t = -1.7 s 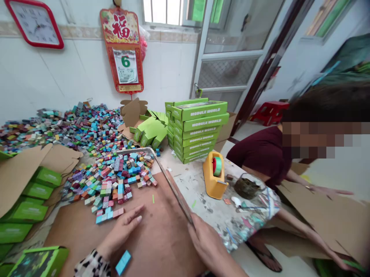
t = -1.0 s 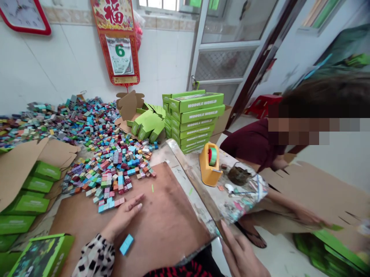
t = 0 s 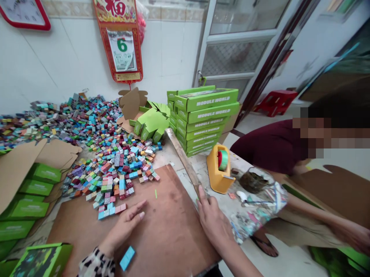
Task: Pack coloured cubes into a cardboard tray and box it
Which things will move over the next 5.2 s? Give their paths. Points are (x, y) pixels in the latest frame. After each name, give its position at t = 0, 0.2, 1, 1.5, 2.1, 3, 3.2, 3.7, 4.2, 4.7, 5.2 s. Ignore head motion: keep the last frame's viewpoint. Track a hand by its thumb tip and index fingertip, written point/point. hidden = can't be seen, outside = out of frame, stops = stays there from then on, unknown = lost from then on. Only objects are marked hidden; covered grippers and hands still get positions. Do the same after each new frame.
L-shaped metal bar: (188, 167) (189, 167) (191, 179) (207, 192) (197, 194) (204, 192) (202, 189) (195, 184) (196, 185) (182, 169) (185, 169)
right hand: (199, 202)/(199, 187) (200, 202)/(199, 187) (215, 232)/(210, 211) (236, 261)/(230, 233) (228, 258)/(224, 231) (232, 261)/(228, 233) (228, 252)/(224, 225) (219, 241)/(214, 216) (216, 243)/(212, 217) (194, 203)/(191, 186) (195, 202)/(194, 186)

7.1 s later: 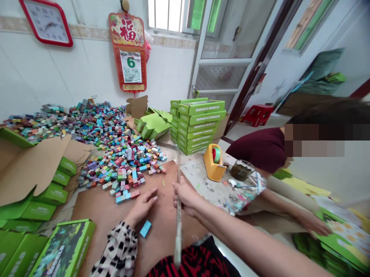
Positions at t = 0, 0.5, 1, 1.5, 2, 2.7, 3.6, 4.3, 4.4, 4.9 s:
pair of light blue cubes: (146, 229) (146, 229) (146, 229) (146, 229) (146, 229) (144, 231) (141, 219) (146, 219) (148, 221) (159, 216)
cluster of blue, pale and pink cubes: (123, 197) (123, 197) (123, 197) (123, 197) (123, 197) (123, 197) (123, 197) (134, 214) (137, 215) (137, 216)
pair of orange-pink brick-pattern cubes: (135, 194) (135, 194) (135, 194) (135, 194) (135, 194) (135, 194) (142, 208) hidden hidden hidden
left hand: (158, 199)/(158, 189) (158, 200)/(158, 190) (157, 199)/(158, 190) (151, 205)/(151, 199) (153, 244)/(151, 219) (144, 236)/(145, 227) (139, 224)/(139, 215) (135, 222)/(134, 210) (136, 224)/(135, 213) (140, 220)/(134, 210)

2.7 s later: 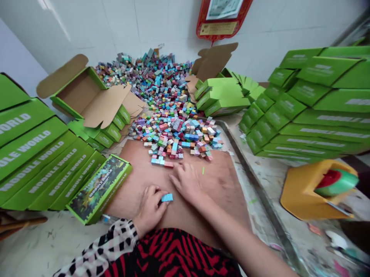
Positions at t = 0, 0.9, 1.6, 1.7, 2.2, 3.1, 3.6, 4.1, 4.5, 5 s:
pair of light blue cubes: (167, 198) (167, 187) (172, 190) (174, 193) (185, 196) (188, 197) (188, 197) (188, 197) (178, 188) (177, 188)
cluster of blue, pale and pink cubes: (158, 161) (158, 161) (163, 175) (165, 177) (166, 178) (167, 180) (165, 183) (167, 185) (170, 189) (170, 187)
pair of orange-pink brick-pattern cubes: (169, 164) (171, 178) hidden hidden hidden hidden hidden hidden hidden hidden
left hand: (165, 201)/(169, 194) (165, 190)/(167, 183) (162, 185)/(164, 175) (162, 187)/(164, 178) (167, 187)/(164, 175) (164, 188)/(166, 176) (163, 191)/(164, 180) (167, 193)/(169, 183) (171, 199)/(172, 185) (170, 197)/(172, 185)
right hand: (173, 176)/(173, 166) (176, 189)/(172, 172) (174, 194)/(172, 188) (174, 196)/(173, 190) (185, 197)/(185, 195) (180, 176)/(175, 175) (183, 171)/(180, 173) (189, 200)/(186, 187) (179, 189)/(175, 183) (181, 192)/(171, 179)

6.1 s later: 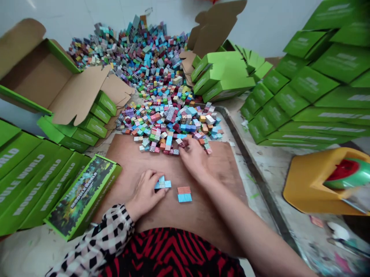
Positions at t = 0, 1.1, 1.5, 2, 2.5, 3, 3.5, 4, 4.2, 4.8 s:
white patterned cube: (179, 142) (169, 177) (169, 179) (166, 177) (165, 177) (167, 178) (166, 177) (164, 177) (164, 176) hidden
maroon speckled cube: hidden hidden (174, 179) (180, 171) (181, 151) (185, 159) (182, 172) (173, 182) stops
left hand: (165, 188)/(164, 176) (165, 190)/(166, 175) (167, 190)/(168, 177) (164, 186)/(165, 174) (163, 188)/(165, 176) (165, 177)/(166, 168) (168, 166)/(174, 158) (160, 187)/(163, 175) (157, 185)/(163, 173) (168, 193)/(171, 175)
right hand: (182, 148)/(181, 142) (177, 180)/(173, 180) (176, 181)/(174, 180) (181, 171)/(181, 174) (184, 153)/(180, 152) (181, 162)/(182, 151) (182, 174)/(182, 175) (178, 186)/(171, 179) (175, 185)/(174, 175) (186, 203)/(181, 186)

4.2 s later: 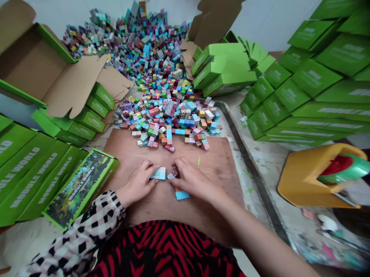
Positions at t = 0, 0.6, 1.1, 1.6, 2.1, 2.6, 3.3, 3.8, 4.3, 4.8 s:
pair of light blue cubes: (183, 195) (183, 194) (176, 183) (178, 190) (182, 195) stops
cluster of blue, pale and pink cubes: (157, 175) (163, 180) (162, 183) (163, 190) (164, 194) (160, 193) stops
pair of orange-pink brick-pattern cubes: (181, 185) (181, 187) (175, 178) (176, 184) (181, 188) stops
white patterned cube: (162, 170) hidden hidden hidden hidden (166, 187) stops
maroon speckled cube: (172, 175) (169, 175) (168, 177) (169, 184) (169, 188) (172, 187) stops
pair of maroon and pink cubes: (169, 148) (169, 148) (169, 148) (169, 148) (170, 148) (174, 170) (157, 180) stops
strip of blue and tan cubes: (169, 135) (169, 135) (169, 135) (169, 135) (169, 135) (169, 135) (169, 135) (170, 133) (188, 146) (200, 147)
pair of orange and peach cubes: hidden hidden hidden hidden hidden hidden hidden (165, 142) (184, 155) (188, 159)
left hand: (155, 178)/(161, 167) (166, 186)/(170, 169) (165, 187)/(169, 174) (167, 193)/(170, 180) (169, 199)/(172, 183) (159, 198)/(160, 178) (159, 201)/(156, 174) (161, 195)/(162, 177) stops
right hand: (173, 179)/(172, 169) (184, 195)/(179, 180) (177, 186)/(172, 181) (176, 192)/(169, 187) (170, 152)/(174, 147) (171, 170)/(172, 171) (171, 169)/(166, 169) (166, 137)/(170, 131) (185, 151)/(184, 146) (196, 151)/(196, 145)

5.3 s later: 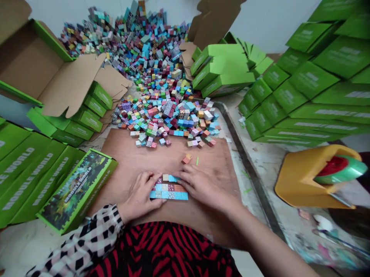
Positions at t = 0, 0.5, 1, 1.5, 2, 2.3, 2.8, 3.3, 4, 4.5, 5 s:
pair of orange and peach cubes: (187, 159) (187, 159) (186, 161) (154, 174) (154, 172) (155, 175) hidden hidden hidden hidden hidden
strip of olive, purple and white patterned cubes: (193, 143) (193, 143) (193, 143) (193, 143) (193, 143) (193, 143) (193, 143) (192, 163) (169, 174) (175, 171) (173, 174)
left hand: (162, 199)/(163, 175) (163, 199)/(167, 179) (156, 203)/(155, 172) (155, 201)/(151, 178) (156, 200)/(150, 181) (156, 203)/(149, 178) (163, 199)/(163, 172) (164, 199)/(163, 172) (163, 200)/(162, 171) (172, 200)/(174, 175) (174, 203)/(176, 176)
right hand: (178, 180)/(171, 178) (179, 200)/(173, 182) (187, 161)/(182, 160) (156, 174)/(154, 173) (154, 173)/(152, 174) (169, 163)/(161, 160) (198, 147)/(192, 143) (191, 163)/(188, 157) (170, 174)/(167, 172) (180, 173)/(174, 163) (185, 168)/(188, 165)

